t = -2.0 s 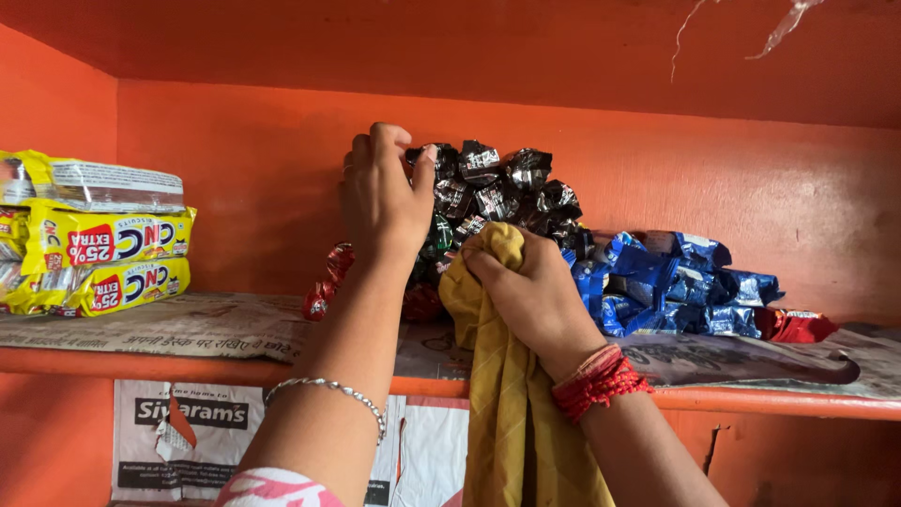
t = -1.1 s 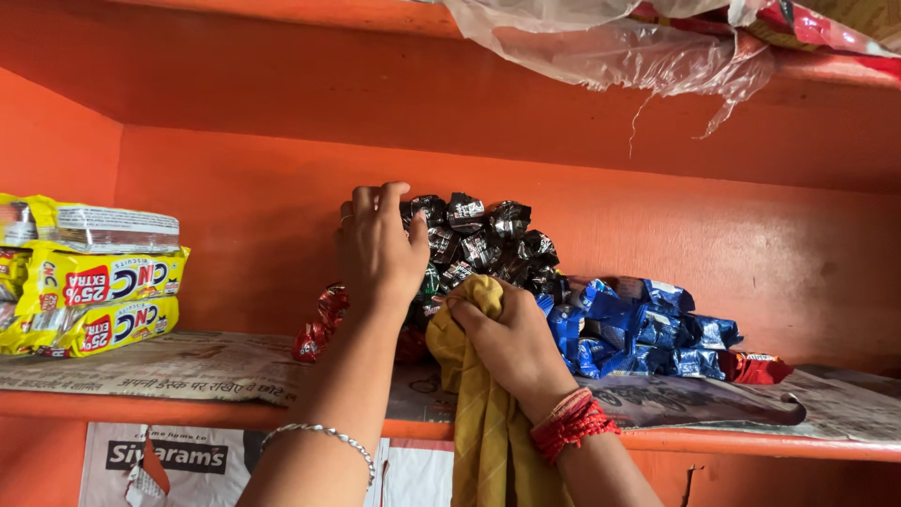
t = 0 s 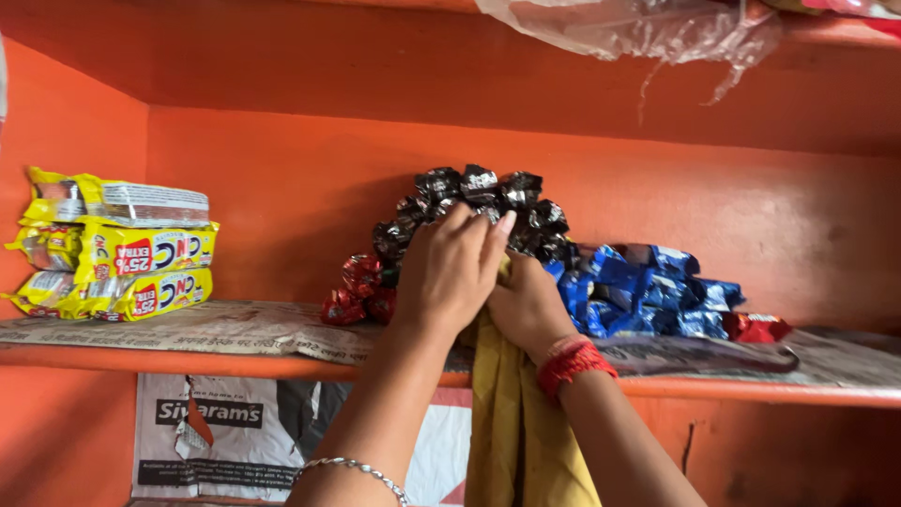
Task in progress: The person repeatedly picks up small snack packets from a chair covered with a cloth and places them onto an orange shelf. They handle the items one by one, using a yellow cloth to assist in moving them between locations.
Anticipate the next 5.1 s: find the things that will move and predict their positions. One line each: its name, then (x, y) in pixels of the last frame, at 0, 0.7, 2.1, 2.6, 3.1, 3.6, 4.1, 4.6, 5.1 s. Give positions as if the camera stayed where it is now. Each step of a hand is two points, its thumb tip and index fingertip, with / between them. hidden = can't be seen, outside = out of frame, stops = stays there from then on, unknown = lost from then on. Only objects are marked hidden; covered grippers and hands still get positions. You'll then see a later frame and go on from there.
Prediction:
yellow cloth: (518, 408) (563, 434) outside outside outside outside outside outside outside
left hand: (505, 219)/(488, 242) (600, 270)/(572, 247) outside outside outside outside outside outside outside
right hand: (483, 278)/(487, 276) (545, 279)/(543, 264) outside outside outside outside outside outside outside

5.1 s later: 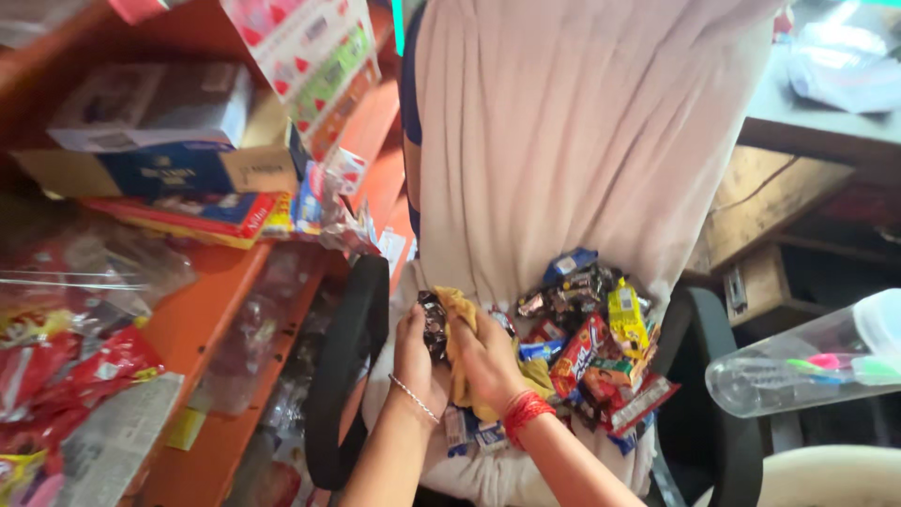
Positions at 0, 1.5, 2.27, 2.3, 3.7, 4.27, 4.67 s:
yellow cloth: (476, 366) (453, 490) outside outside hidden hidden hidden
black snack packet: (432, 323) (383, 266) (281, 219) (261, 214) hidden hidden hidden
left hand: (417, 308)/(434, 302) (358, 269)/(369, 257) (147, 240)/(213, 197) (93, 232)/(173, 186) unknown
right hand: (452, 317)/(443, 317) (370, 334)/(384, 297) (142, 392)/(163, 268) (95, 400)/(115, 268) unknown

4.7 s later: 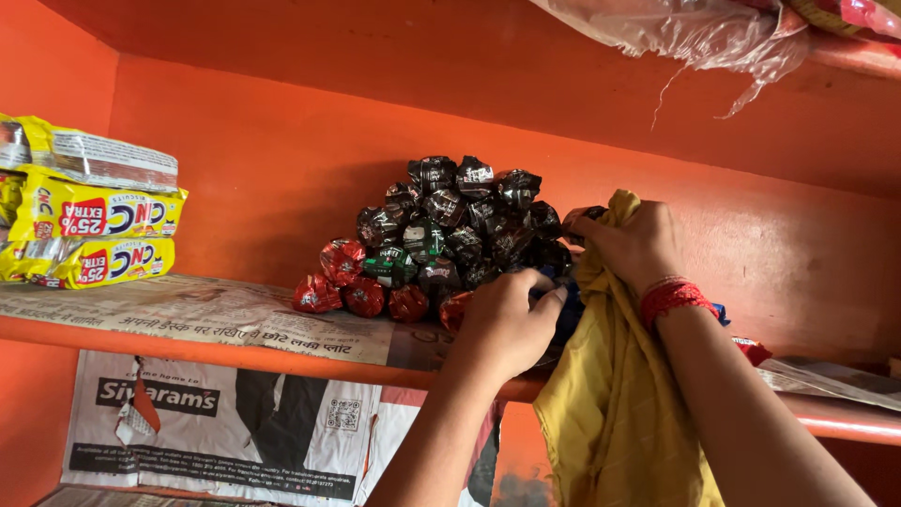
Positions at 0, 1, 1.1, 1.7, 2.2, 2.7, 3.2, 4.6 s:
yellow cloth: (619, 387) (618, 396) (621, 400) (669, 465) outside outside outside outside
black snack packet: (583, 223) (578, 233) (579, 236) (588, 241) stops
left hand: (564, 290)/(551, 291) (554, 300)/(542, 295) (555, 299)/(541, 294) (554, 291)/(543, 288) (580, 291)/(567, 284) outside outside outside
right hand: (573, 223)/(607, 224) (597, 232)/(604, 228) (606, 236)/(608, 229) (649, 317)/(661, 306) (685, 377)/(699, 359) outside outside outside

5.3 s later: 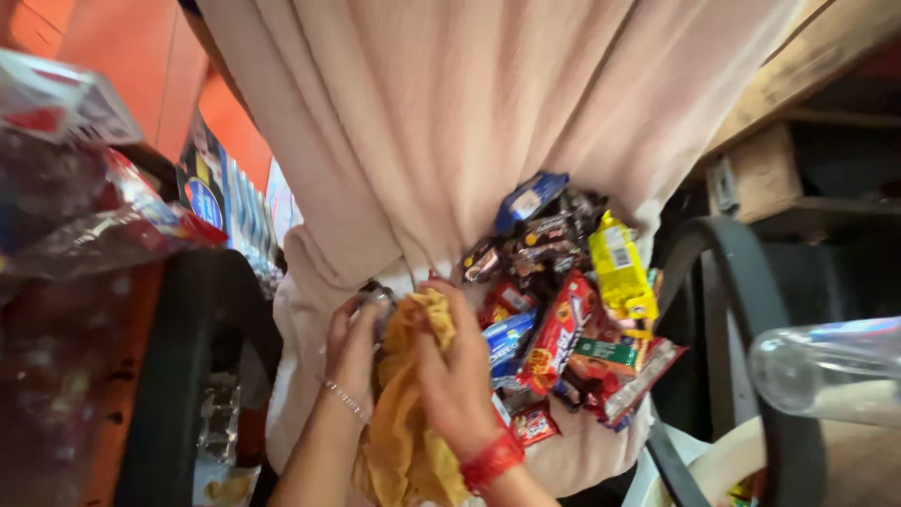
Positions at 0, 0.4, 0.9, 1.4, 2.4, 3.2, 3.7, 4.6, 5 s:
yellow cloth: (405, 408) (355, 497) outside outside hidden hidden hidden hidden hidden
black snack packet: (374, 303) (300, 380) (269, 449) outside hidden hidden hidden hidden hidden
left hand: (377, 308)/(371, 302) (288, 381)/(332, 365) (240, 419)/(284, 390) outside/(125, 490) unknown
right hand: (419, 324)/(424, 288) (308, 391)/(317, 349) outside/(304, 455) outside unknown

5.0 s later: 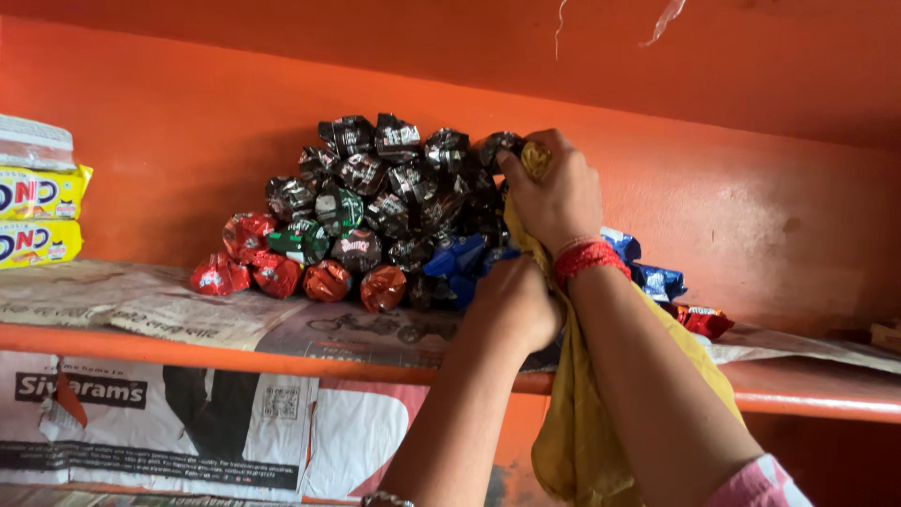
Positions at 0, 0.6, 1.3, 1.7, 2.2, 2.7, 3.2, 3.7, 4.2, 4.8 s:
yellow cloth: (598, 387) (601, 353) (583, 337) (583, 344) (588, 345) (603, 375) (612, 425) (627, 491) outside outside
black snack packet: (498, 151) (506, 156) (511, 156) (512, 158) (509, 165) (509, 165) (509, 165) (509, 165) (509, 165) hidden
left hand: (552, 301)/(545, 289) (546, 310)/(541, 300) (546, 313)/(542, 295) (547, 315)/(543, 298) (549, 320)/(541, 306) (541, 318)/(534, 300) (572, 307)/(566, 289) (565, 303)/(574, 296) (778, 320)/(784, 298) outside
right hand: (503, 157)/(531, 144) (503, 182)/(536, 156) (508, 182)/(534, 158) (510, 186)/(540, 152) (509, 193)/(561, 145) (528, 202)/(584, 159) (550, 239)/(598, 188) (596, 286)/(614, 259) (823, 301)/(841, 255) outside

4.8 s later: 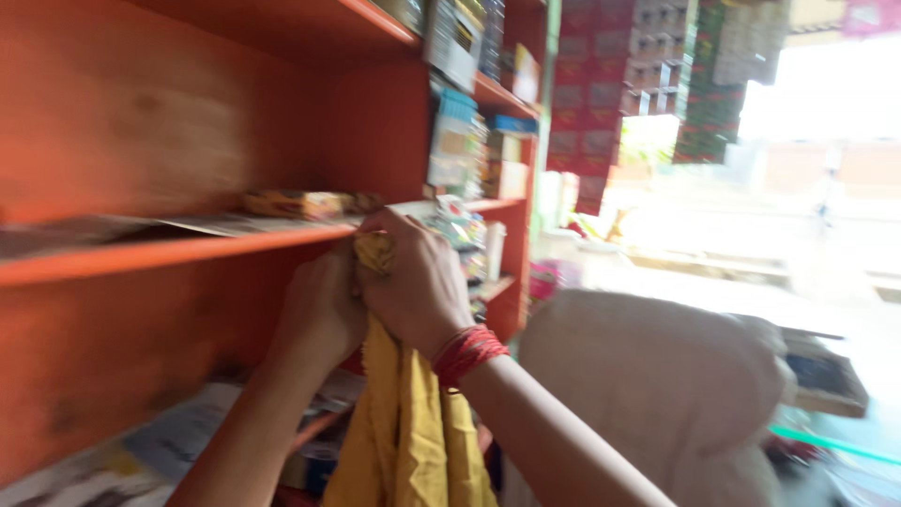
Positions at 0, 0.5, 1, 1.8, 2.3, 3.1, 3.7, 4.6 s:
yellow cloth: (405, 408) (513, 468) outside outside outside outside outside outside
left hand: (360, 273)/(366, 243) (477, 391)/(485, 366) (510, 455)/(512, 437) outside outside outside outside outside
right hand: (360, 275)/(367, 231) (487, 384)/(492, 357) (513, 443)/(517, 418) outside outside outside outside outside

